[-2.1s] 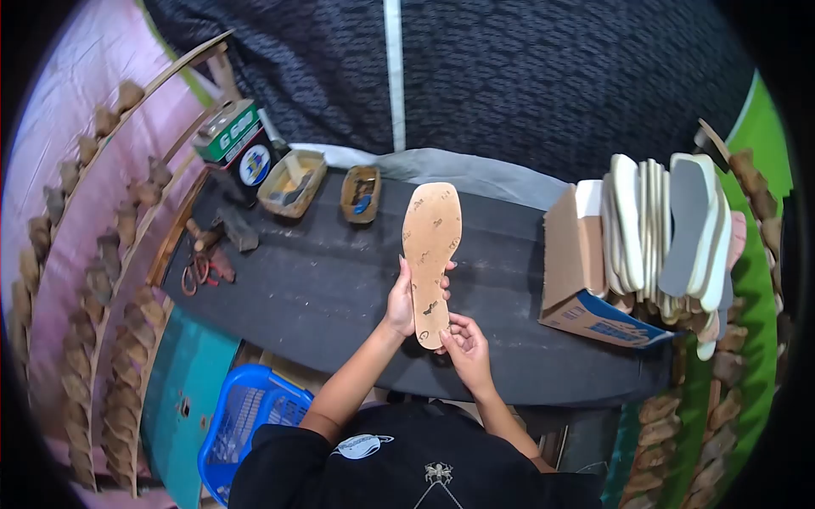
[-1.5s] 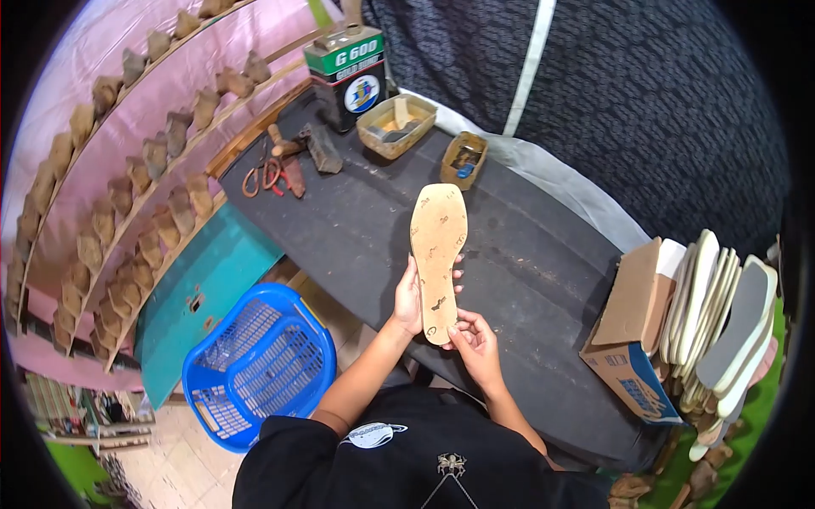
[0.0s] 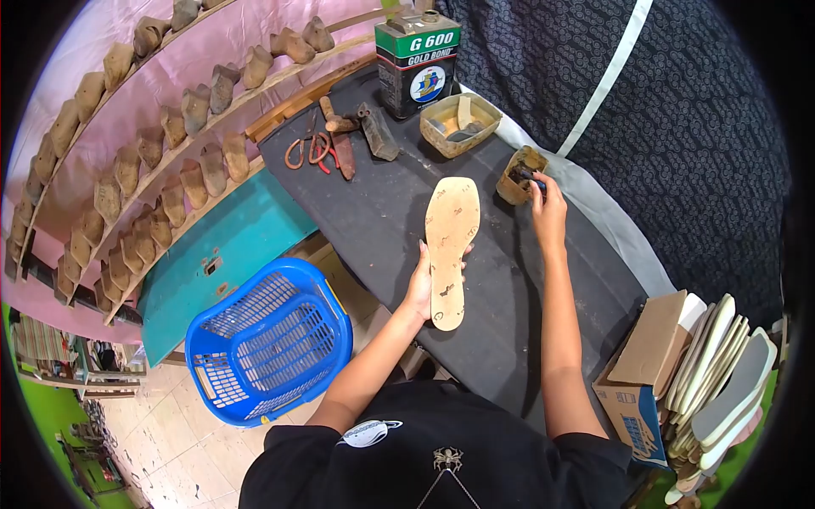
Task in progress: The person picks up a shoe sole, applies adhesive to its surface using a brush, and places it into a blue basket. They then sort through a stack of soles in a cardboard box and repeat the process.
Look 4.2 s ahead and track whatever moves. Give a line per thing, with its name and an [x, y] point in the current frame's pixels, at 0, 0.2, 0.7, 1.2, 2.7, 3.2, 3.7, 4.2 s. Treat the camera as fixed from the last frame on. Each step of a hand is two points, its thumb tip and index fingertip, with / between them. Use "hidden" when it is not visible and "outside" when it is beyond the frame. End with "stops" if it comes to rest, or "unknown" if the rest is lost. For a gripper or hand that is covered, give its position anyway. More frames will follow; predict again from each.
tan shoe sole: [450, 253] [453, 244] [469, 236] [474, 235] [461, 277] [464, 300] stops
blue-handled glue brush: [531, 178] [537, 180] [540, 184] [556, 182] [488, 227] [467, 255] [455, 274] [451, 266]
left hand: [421, 242]/[458, 235] [427, 232]/[465, 229] [446, 221]/[480, 222] [452, 220]/[485, 221] [427, 267]/[449, 191] [420, 303]/[421, 225] [413, 298]/[425, 229] [413, 296]/[427, 233]
right hand: [536, 185]/[539, 178] [543, 187]/[547, 180] [545, 195]/[549, 185] [571, 190]/[571, 184] [513, 209]/[500, 212] [465, 245]/[471, 239] [447, 263]/[456, 261] [442, 261]/[450, 258]

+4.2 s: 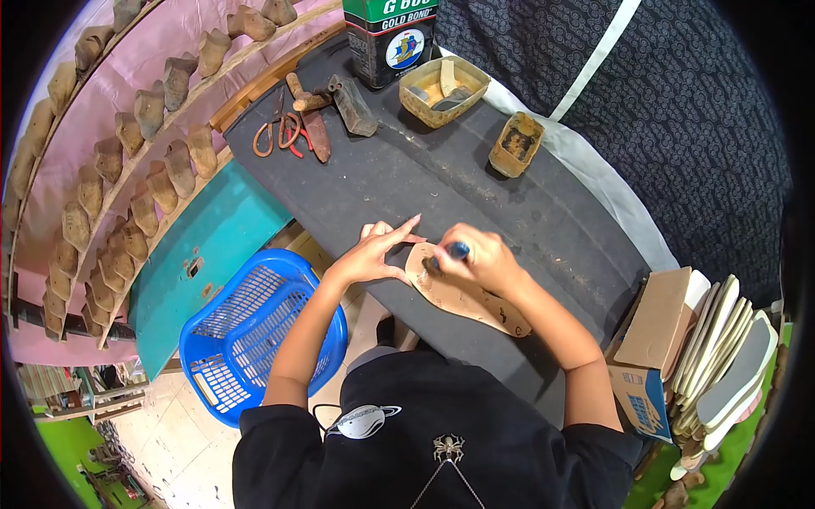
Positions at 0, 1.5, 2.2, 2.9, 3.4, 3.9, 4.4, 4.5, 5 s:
blue-handled glue brush: [448, 256] [465, 226] [485, 223] [486, 256] [476, 240] [500, 254] [506, 284] [501, 278] [488, 280]
right hand: [439, 254]/[447, 250] [465, 200]/[470, 212] [494, 214]/[497, 205] [486, 251]/[502, 242] [477, 228]/[493, 221] [501, 238]/[515, 232] [502, 276]/[517, 267] [494, 272]/[508, 260] [484, 275]/[497, 266]

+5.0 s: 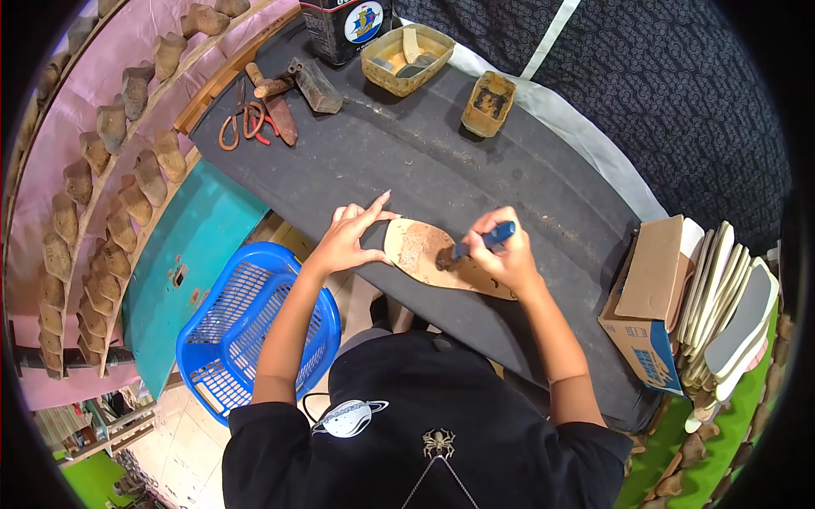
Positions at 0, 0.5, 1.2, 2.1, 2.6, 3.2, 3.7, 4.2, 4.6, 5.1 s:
tan shoe sole: [452, 265] [446, 270] [446, 272] [451, 261] [441, 261] [451, 262] [452, 261] [452, 260] [456, 248] [456, 212]
blue-handled glue brush: [475, 243] [427, 240] [430, 244] [421, 267] [456, 275] [480, 283] [494, 278] [478, 272] [532, 239] [523, 110]
left hand: [386, 265]/[388, 194] [386, 265]/[388, 194] [386, 266]/[388, 194] [385, 265]/[388, 194] [384, 265]/[388, 196] [384, 267]/[387, 197] [384, 266]/[385, 193] [383, 262]/[386, 191] [390, 246]/[389, 176] [391, 220]/[377, 152]
right hand: [470, 238]/[482, 227] [420, 240]/[432, 225] [422, 244]/[436, 227] [404, 268]/[415, 260] [438, 277]/[449, 268] [470, 274]/[486, 273] [492, 270]/[511, 268] [476, 264]/[491, 260] [549, 226]/[559, 224] [531, 113]/[539, 109]

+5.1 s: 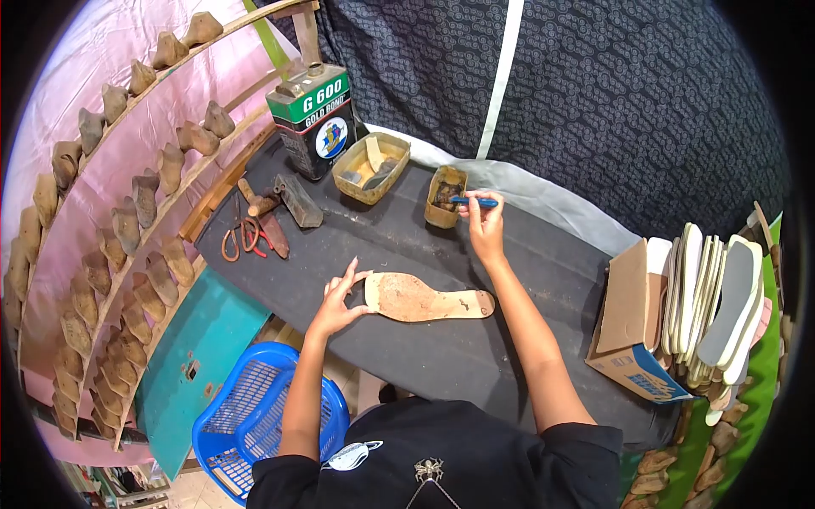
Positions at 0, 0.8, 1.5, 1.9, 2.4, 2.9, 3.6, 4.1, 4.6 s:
blue-handled glue brush: [467, 200] [477, 194] [464, 281] [494, 286] [483, 289] [457, 282] [460, 278] [499, 267] [508, 269]
right hand: [474, 201]/[481, 195] [485, 194]/[492, 187] [483, 267]/[483, 259] [499, 274]/[506, 270] [493, 276]/[499, 272] [470, 266]/[475, 262] [471, 258]/[474, 249] [505, 249]/[505, 236] [511, 254]/[511, 239]

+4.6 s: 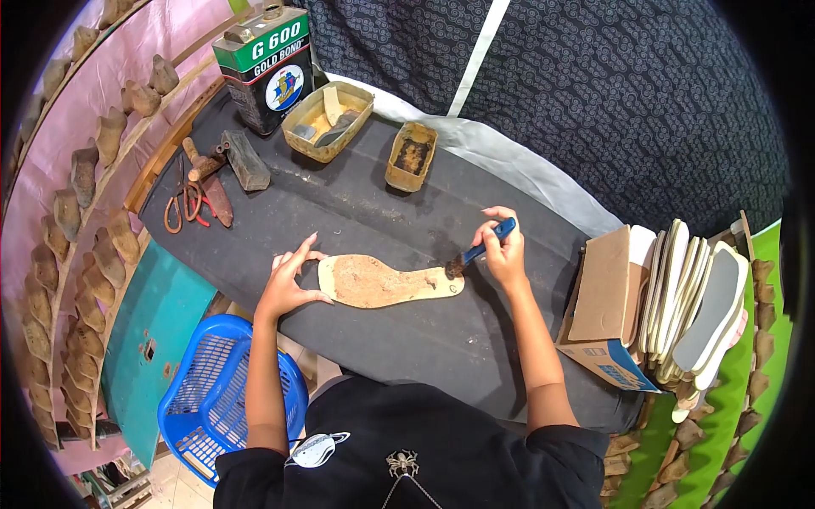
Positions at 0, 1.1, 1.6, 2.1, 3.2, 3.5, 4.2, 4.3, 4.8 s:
blue-handled glue brush: [480, 247] [439, 263] [471, 261] [429, 286] [482, 276] [483, 277] [477, 291] [481, 288] [472, 289]
right hand: [485, 230]/[486, 213] [441, 239]/[447, 231] [471, 239]/[477, 234] [426, 272]/[434, 265] [483, 258]/[495, 244] [480, 273]/[506, 246] [468, 288]/[483, 281] [475, 283]/[492, 275] [465, 282]/[487, 275]

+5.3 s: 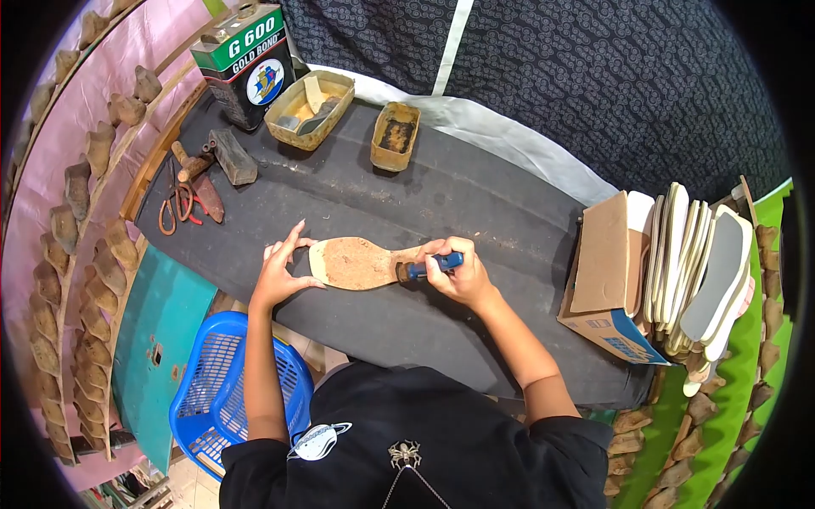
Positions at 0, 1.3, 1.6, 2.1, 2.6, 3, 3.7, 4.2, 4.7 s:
blue-handled glue brush: [429, 267] [468, 241] [489, 234] [438, 134] [419, 135] [444, 129] [484, 231] [482, 238] [485, 239]
right hand: [431, 258]/[448, 246] [469, 224]/[490, 214] [491, 214]/[511, 207] [462, 133]/[471, 127] [432, 128]/[442, 119] [476, 127]/[483, 123] [511, 209]/[515, 207] [507, 221]/[513, 216] [510, 224]/[515, 218]

